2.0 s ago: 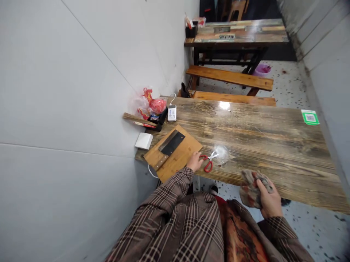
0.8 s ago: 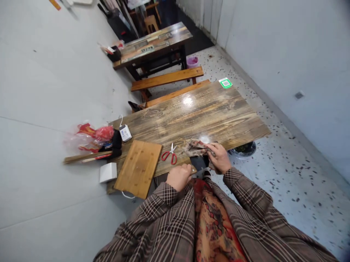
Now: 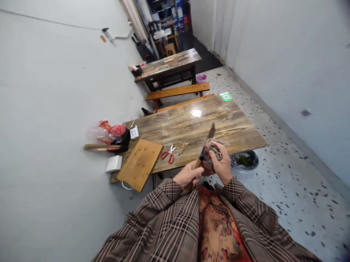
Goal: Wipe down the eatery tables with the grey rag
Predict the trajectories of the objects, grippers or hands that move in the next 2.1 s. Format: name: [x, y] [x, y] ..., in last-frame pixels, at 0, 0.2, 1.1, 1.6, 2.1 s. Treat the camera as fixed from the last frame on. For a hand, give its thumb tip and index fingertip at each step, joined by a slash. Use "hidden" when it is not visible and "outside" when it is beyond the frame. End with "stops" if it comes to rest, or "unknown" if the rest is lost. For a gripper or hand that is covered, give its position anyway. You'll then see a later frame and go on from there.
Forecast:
grey rag: [211, 155] [212, 155] [172, 170] [160, 172] [158, 173]
cleaver with wooden handle: [207, 146] [194, 147] [143, 161] [145, 162] hidden
red-handled scissors: [170, 154] [170, 154] [168, 156] [155, 160] hidden
left hand: [203, 166]/[201, 169] [187, 174]/[184, 172] [126, 183]/[126, 184] [132, 183]/[134, 182] unknown
right hand: [214, 150]/[214, 143] [214, 146]/[216, 142] [169, 161]/[174, 160] [158, 162]/[161, 162] [155, 162]/[157, 163]

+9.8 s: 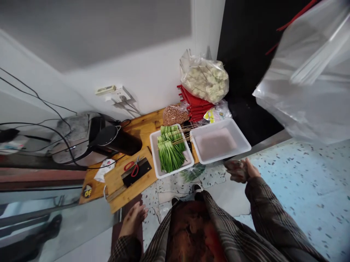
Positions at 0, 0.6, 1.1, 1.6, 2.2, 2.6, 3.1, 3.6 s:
grey rag: hidden [254, 214] outside outside outside outside outside outside
left hand: [141, 205]/[139, 204] [184, 193]/[185, 188] [299, 200]/[283, 192] outside outside outside outside outside

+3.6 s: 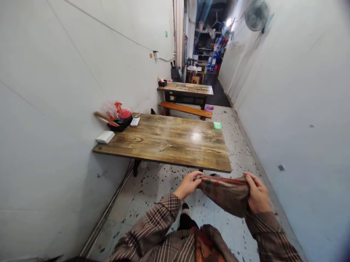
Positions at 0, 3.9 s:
grey rag: [225, 194] [176, 116]
left hand: [201, 183]/[204, 177] [127, 140]/[123, 138]
right hand: [246, 177]/[243, 174] [174, 116]/[175, 118]

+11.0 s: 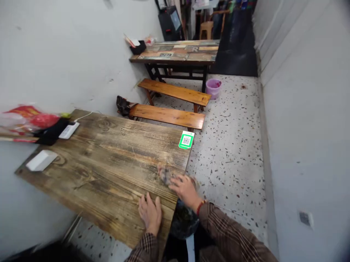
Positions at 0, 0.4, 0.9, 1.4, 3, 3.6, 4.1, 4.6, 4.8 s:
grey rag: [172, 177] [186, 158] [146, 144] [149, 126] [149, 138] [94, 127] [95, 119] [165, 127] [149, 117]
left hand: [157, 199]/[148, 194] [158, 199]/[148, 195] [155, 204]/[148, 198] [151, 197]/[147, 195] [129, 146]/[129, 155] [136, 149]/[122, 150] [135, 149]/[122, 149] [130, 140]/[122, 146] [128, 138]/[121, 144]
right hand: [175, 190]/[168, 188] [185, 167]/[181, 159] [152, 153]/[145, 148] [149, 129]/[146, 123] [157, 137]/[151, 141] [96, 123]/[91, 122] [100, 119]/[101, 117] [167, 128]/[162, 128] [155, 118]/[147, 117]

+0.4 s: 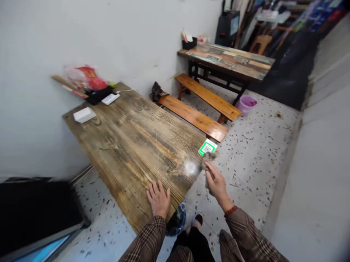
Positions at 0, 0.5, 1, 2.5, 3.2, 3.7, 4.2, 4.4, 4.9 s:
grey rag: [208, 166] [173, 135] [179, 120] [176, 131] [132, 101] [135, 94] [193, 127] [184, 112] [224, 173]
left hand: [167, 189]/[159, 181] [162, 191]/[157, 183] [162, 185]/[158, 181] [160, 132]/[155, 139] [160, 135]/[149, 131] [159, 135]/[149, 131] [158, 126]/[150, 128] [159, 123]/[151, 126] unknown
right hand: [205, 174]/[203, 164] [174, 146]/[170, 139] [179, 123]/[177, 116] [184, 133]/[177, 135] [135, 99]/[131, 96] [138, 96]/[139, 95] [194, 128]/[189, 126] [189, 115]/[182, 111] [227, 167]/[225, 170]

